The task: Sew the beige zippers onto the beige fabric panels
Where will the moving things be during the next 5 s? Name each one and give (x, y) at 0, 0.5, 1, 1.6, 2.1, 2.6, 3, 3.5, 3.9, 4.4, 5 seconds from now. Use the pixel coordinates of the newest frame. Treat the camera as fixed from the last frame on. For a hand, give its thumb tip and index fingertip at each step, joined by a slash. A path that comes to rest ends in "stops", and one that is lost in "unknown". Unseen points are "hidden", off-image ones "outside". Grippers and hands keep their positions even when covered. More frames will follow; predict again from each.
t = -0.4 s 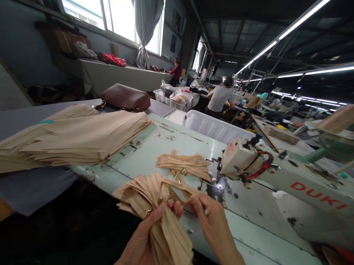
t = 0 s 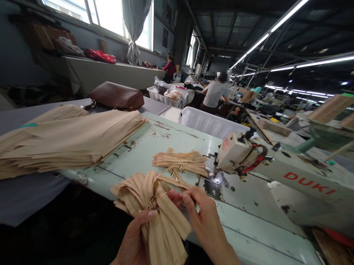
large bundle of beige zippers: (153, 208) (150, 208) (153, 209) (149, 211) (152, 209) (151, 208) (153, 205) (151, 205) (140, 205) (134, 207) (142, 208)
left hand: (158, 209)/(166, 192) (157, 206)/(152, 212) (171, 207)/(174, 201) (160, 206)/(159, 192) (164, 203)/(166, 194) (165, 203)/(169, 194) (167, 203)/(171, 196) (164, 203)/(168, 201) (149, 202)/(153, 194) (143, 197)/(141, 200) (155, 203)/(157, 198)
right hand: (182, 196)/(180, 205) (184, 202)/(182, 201) (187, 190)/(182, 190) (191, 179)/(186, 173) (193, 182)/(194, 189) (198, 184)/(191, 184) (200, 189)/(191, 186) (176, 219)/(166, 216) (173, 204)/(170, 203) (186, 199)/(182, 196) (187, 193)/(184, 192)

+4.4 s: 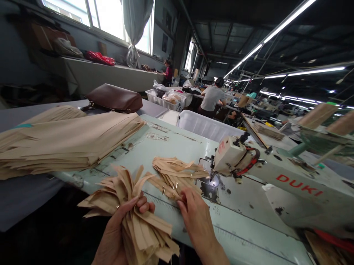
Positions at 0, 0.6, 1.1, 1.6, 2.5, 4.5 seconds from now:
large bundle of beige zippers: (132, 210) (139, 211) (142, 211) (148, 214) (141, 212) (142, 208)
left hand: (141, 200)/(138, 202) (153, 206)/(154, 201) (156, 207)/(160, 202) (161, 210)/(167, 206) (155, 207)/(158, 205) unknown
right hand: (183, 202)/(179, 199) (184, 196)/(182, 195) (186, 191)/(184, 195) (166, 224)/(162, 228) (183, 183)/(184, 187) (154, 232)/(150, 228)

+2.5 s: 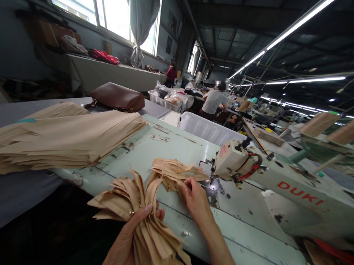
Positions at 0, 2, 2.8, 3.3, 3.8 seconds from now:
large bundle of beige zippers: (139, 213) (140, 209) (151, 213) (152, 215) (153, 219)
right hand: (183, 185)/(183, 189) (152, 234)/(148, 230) (180, 188)/(170, 199) (182, 183)/(172, 189) (170, 211)/(168, 206)

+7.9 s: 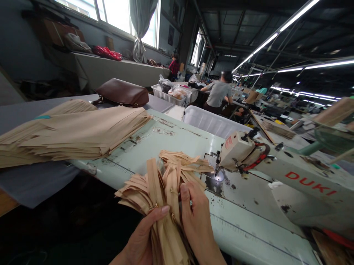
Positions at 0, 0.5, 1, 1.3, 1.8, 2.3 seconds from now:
left hand: (168, 208)/(174, 202) (172, 211)/(173, 197) (175, 212)/(172, 196) (176, 211)/(175, 201) (175, 211)/(167, 191) (178, 212)/(170, 192)
right hand: (181, 187)/(177, 201) (170, 203)/(180, 204) (173, 199)/(180, 196) (175, 201)/(179, 203) (182, 189)/(188, 196) (180, 202)/(187, 205)

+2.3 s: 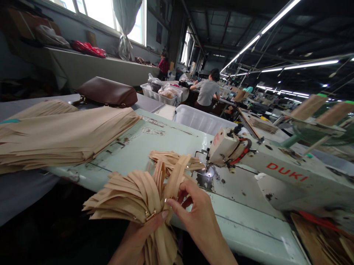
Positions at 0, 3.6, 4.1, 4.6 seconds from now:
large bundle of beige zippers: (150, 211) outside hidden hidden
right hand: (171, 201)/(178, 203) (242, 221)/(237, 218) (175, 184)/(174, 185) (187, 176)/(186, 179)

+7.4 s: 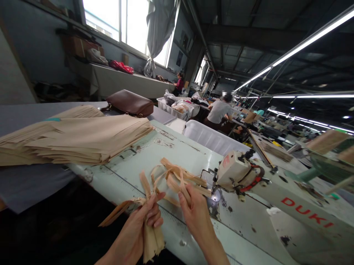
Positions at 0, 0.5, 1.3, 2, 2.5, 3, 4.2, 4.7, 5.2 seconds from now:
small bundle of beige zippers: (150, 210) (152, 207) (142, 203) (158, 202) (148, 207) (161, 208) (182, 227) outside outside
left hand: (157, 196)/(161, 196) (159, 200)/(155, 211) (156, 203)/(157, 200) (173, 206)/(171, 207) (163, 205)/(163, 205) (174, 204)/(179, 202) unknown
right hand: (181, 196)/(180, 202) (166, 215)/(161, 218) (187, 201)/(184, 201) (183, 200)/(179, 201) (192, 186)/(192, 189) (197, 186)/(196, 192) (183, 264)/(196, 235) unknown

